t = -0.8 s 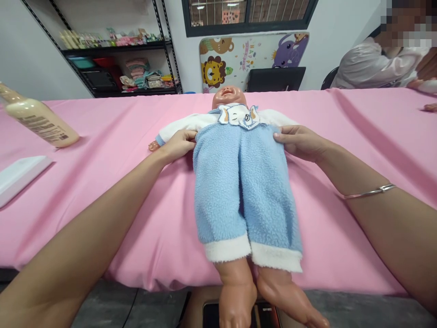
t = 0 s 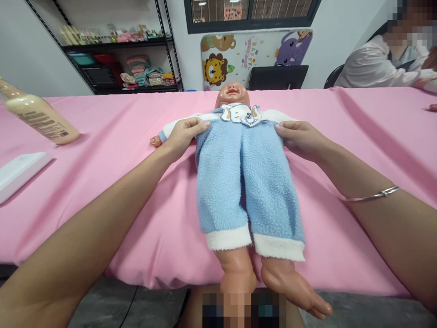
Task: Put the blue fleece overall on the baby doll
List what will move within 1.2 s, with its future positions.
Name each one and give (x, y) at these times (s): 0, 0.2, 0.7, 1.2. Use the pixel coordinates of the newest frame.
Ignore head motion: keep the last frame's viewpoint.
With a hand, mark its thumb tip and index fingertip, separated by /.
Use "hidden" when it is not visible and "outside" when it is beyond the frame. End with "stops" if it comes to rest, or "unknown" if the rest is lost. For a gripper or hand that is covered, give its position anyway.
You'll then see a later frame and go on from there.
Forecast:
right hand: (270, 129)/(274, 137) (277, 121)/(279, 129) (267, 124)/(273, 134) (265, 124)/(270, 133)

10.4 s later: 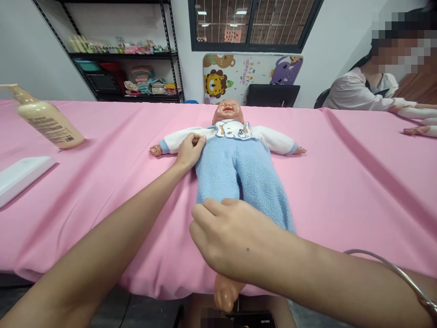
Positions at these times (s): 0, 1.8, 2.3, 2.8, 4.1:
left hand: (205, 137)/(204, 142) (203, 137)/(203, 143) (203, 137)/(204, 143) (203, 138)/(203, 143) (204, 137)/(197, 149)

